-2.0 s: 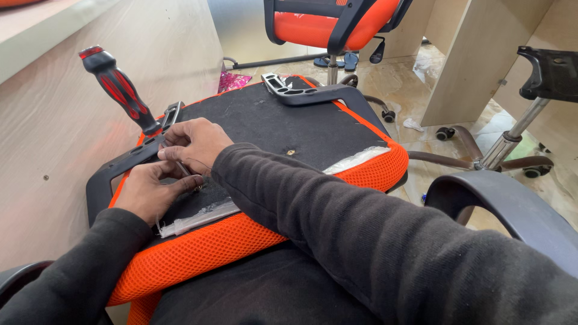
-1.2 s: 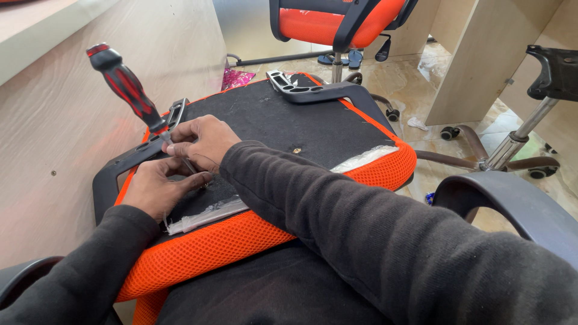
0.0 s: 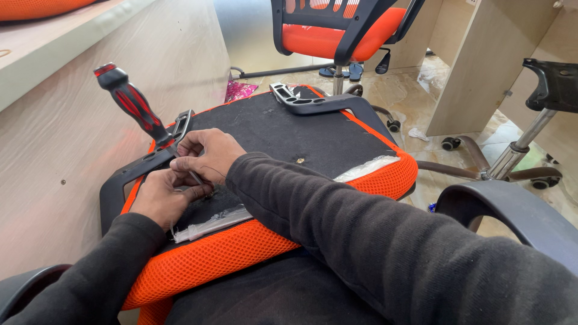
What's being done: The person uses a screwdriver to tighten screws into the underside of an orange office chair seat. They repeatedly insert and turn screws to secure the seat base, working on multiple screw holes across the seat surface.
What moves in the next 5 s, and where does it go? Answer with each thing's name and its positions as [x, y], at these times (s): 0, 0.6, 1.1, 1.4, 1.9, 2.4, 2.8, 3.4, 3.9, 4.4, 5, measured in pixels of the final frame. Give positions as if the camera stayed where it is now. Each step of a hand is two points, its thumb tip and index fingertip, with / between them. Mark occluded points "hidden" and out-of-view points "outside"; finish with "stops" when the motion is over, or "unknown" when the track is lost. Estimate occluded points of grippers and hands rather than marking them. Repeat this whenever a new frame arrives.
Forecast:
red and black screwdriver: [154, 129] [156, 128] [154, 131] [159, 129] [161, 130] [178, 126] [165, 127] [160, 130] stops

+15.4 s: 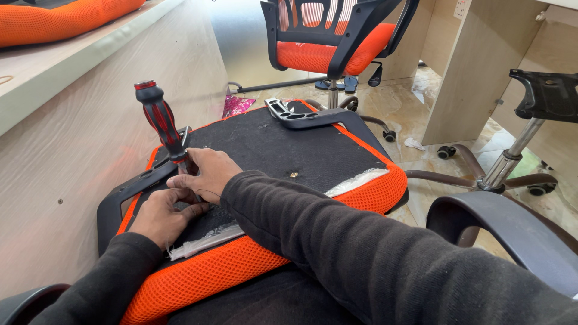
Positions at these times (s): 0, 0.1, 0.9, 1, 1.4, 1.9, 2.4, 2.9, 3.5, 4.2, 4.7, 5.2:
red and black screwdriver: [173, 144] [174, 144] [159, 151] [161, 150] [188, 119] [211, 113] [210, 115] [284, 108] [274, 112] [296, 113] [299, 115] [306, 111]
small brass screw: [294, 175] [294, 175] [294, 175] [294, 175] [294, 175] hidden hidden hidden hidden [306, 180] [309, 179] [312, 178]
left hand: [202, 209]/[201, 207] [203, 209]/[201, 208] [205, 207]/[201, 206] [202, 207]/[201, 206] [209, 199]/[210, 192] [248, 209]/[249, 202] [248, 212]/[254, 207] [304, 187]/[303, 182] [301, 186]/[299, 182] [305, 181]/[299, 179] [314, 177]/[305, 172] [307, 175]/[302, 169]
right hand: [169, 182]/[188, 177] [168, 182]/[188, 178] [177, 182]/[185, 176] [173, 182]/[186, 177] [201, 139]/[195, 133] [221, 132]/[216, 137] [224, 134]/[221, 140] [286, 123]/[282, 129] [276, 128]/[273, 130] [296, 138]/[293, 135] [304, 141]/[300, 136] [303, 145]/[303, 134]

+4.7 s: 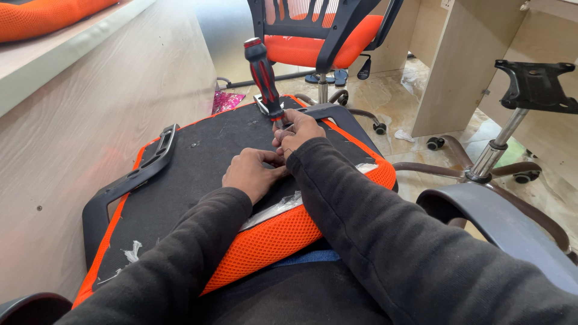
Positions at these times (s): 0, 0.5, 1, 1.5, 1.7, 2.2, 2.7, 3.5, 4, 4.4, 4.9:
red and black screwdriver: [273, 107] [280, 102] [279, 103] [273, 106] [268, 106] [260, 110] [259, 107] [268, 105] [258, 106] [269, 104] [262, 106]
right hand: [279, 133]/[275, 128] [277, 137]/[277, 126] [275, 135]/[275, 125] [275, 141]/[275, 132] [272, 142]/[273, 132] [263, 128]/[269, 121] [250, 112]/[262, 107] [262, 111]/[268, 110] [255, 109]/[258, 114] [272, 112]/[264, 113] [270, 129]/[262, 128]

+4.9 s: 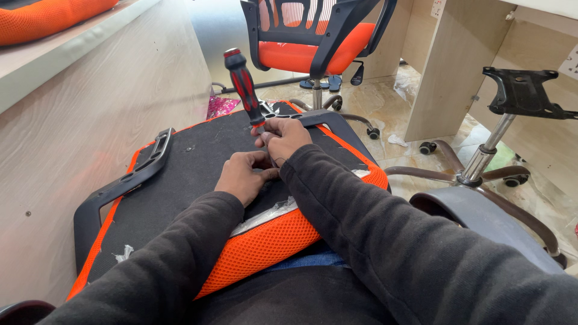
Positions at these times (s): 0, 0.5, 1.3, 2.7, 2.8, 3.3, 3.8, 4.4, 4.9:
red and black screwdriver: [256, 114] [262, 114] [269, 110] [259, 110] [260, 111] [257, 110] [261, 111] [262, 109] [256, 111]
right hand: [263, 136]/[256, 135] [260, 137]/[260, 132] [268, 135]/[262, 131] [258, 139]/[259, 138] [262, 141]/[269, 132] [263, 138]/[265, 133] [263, 139]/[260, 133] [262, 140]/[262, 134] [264, 141]/[267, 134]

